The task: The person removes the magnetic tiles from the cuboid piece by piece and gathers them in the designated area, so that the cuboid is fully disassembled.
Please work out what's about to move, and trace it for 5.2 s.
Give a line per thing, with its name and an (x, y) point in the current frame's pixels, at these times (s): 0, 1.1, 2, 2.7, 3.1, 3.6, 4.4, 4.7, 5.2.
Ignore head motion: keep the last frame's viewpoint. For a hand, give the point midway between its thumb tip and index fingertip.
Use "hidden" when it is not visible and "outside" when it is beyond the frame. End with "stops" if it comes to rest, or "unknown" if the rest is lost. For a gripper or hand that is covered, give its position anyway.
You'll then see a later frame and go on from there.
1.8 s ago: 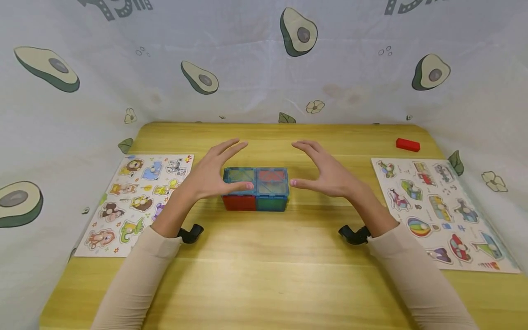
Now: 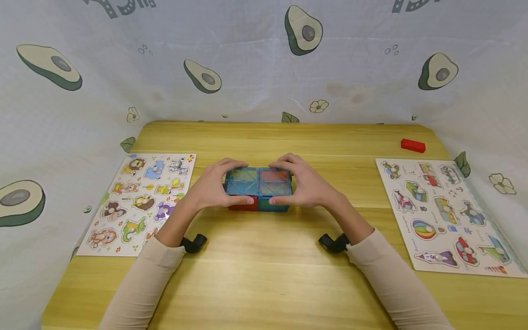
light blue translucent square tile: (275, 182) (275, 180) (275, 174) (286, 155) (283, 146) (284, 140) stops
right hand: (278, 184) (277, 183) (287, 172) (298, 157) (295, 147) (297, 139) (295, 138) (295, 138) (301, 137)

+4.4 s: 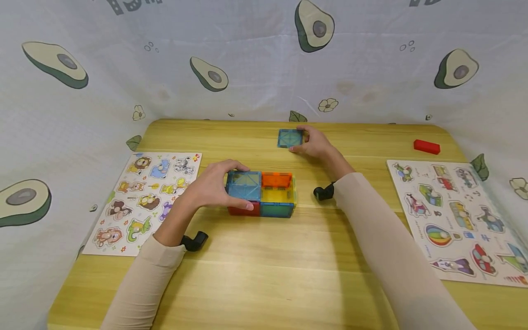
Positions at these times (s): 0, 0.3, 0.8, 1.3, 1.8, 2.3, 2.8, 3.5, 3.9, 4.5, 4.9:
yellow translucent square tile: (295, 191) (295, 191) (295, 191) (295, 191) (295, 191) (295, 191) (295, 191) (295, 189) (296, 190) (302, 187) (308, 183)
right hand: (303, 137) (303, 138) (309, 137) (313, 146) (311, 161) (309, 180) (306, 187) (302, 191) (303, 192) (310, 187) (310, 184)

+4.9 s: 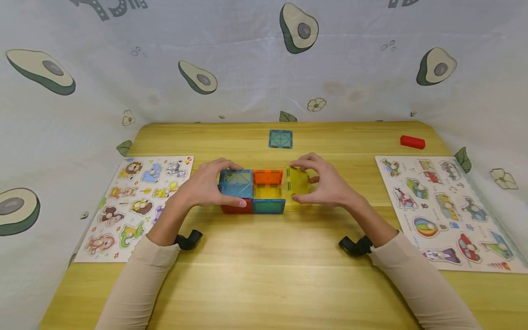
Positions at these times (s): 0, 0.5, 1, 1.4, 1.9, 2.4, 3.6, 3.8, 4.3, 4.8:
yellow translucent square tile: (299, 182) (312, 168) (318, 150) (314, 143) (310, 141) stops
left hand: (252, 186) (253, 186) (252, 186) (253, 186) (252, 186) (253, 186) (251, 176) (251, 174) unknown
right hand: (300, 183) (315, 167) (321, 149) (318, 142) (315, 140) (313, 141) (306, 157) (299, 167) (284, 186) (279, 189)

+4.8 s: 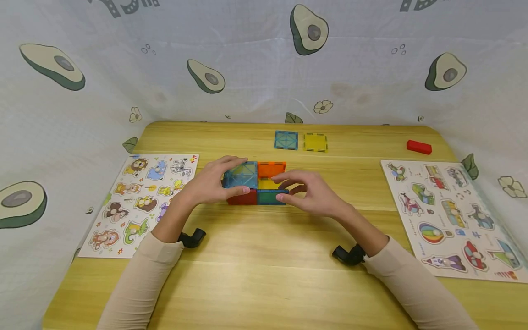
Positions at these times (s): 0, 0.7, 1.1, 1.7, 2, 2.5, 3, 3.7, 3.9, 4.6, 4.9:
dark blue square tile: (271, 197) (273, 197) (273, 197) (277, 195) (277, 194) (292, 186) (319, 165) (351, 142) stops
right hand: (285, 190) (274, 194) (274, 194) (281, 185) (285, 182) (304, 175) (335, 153) (366, 133) (369, 131) (371, 141) (371, 141)

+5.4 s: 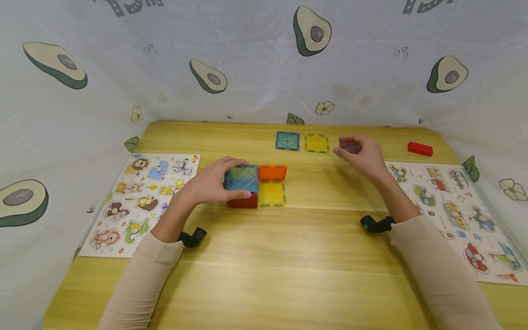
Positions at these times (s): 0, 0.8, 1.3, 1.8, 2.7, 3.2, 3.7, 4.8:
orange square tile: (272, 173) (272, 173) (272, 173) (273, 178) (275, 177) (287, 166) (292, 163) (286, 166)
left hand: (258, 179) (257, 188) (257, 188) (259, 186) (260, 185) (258, 188) stops
right hand: (347, 144) (299, 168) (294, 172) (286, 173) (283, 172) (301, 161) (306, 152) (303, 160)

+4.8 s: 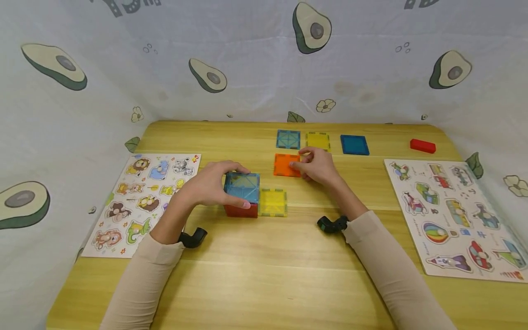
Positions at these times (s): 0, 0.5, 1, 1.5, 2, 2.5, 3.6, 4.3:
yellow translucent square tile: (273, 203) (273, 203) (273, 203) (273, 203) (273, 203) (272, 203) (282, 200) (314, 172)
right hand: (304, 159) (307, 161) (301, 175) (288, 190) (283, 194) (277, 199) (286, 199) (318, 173)

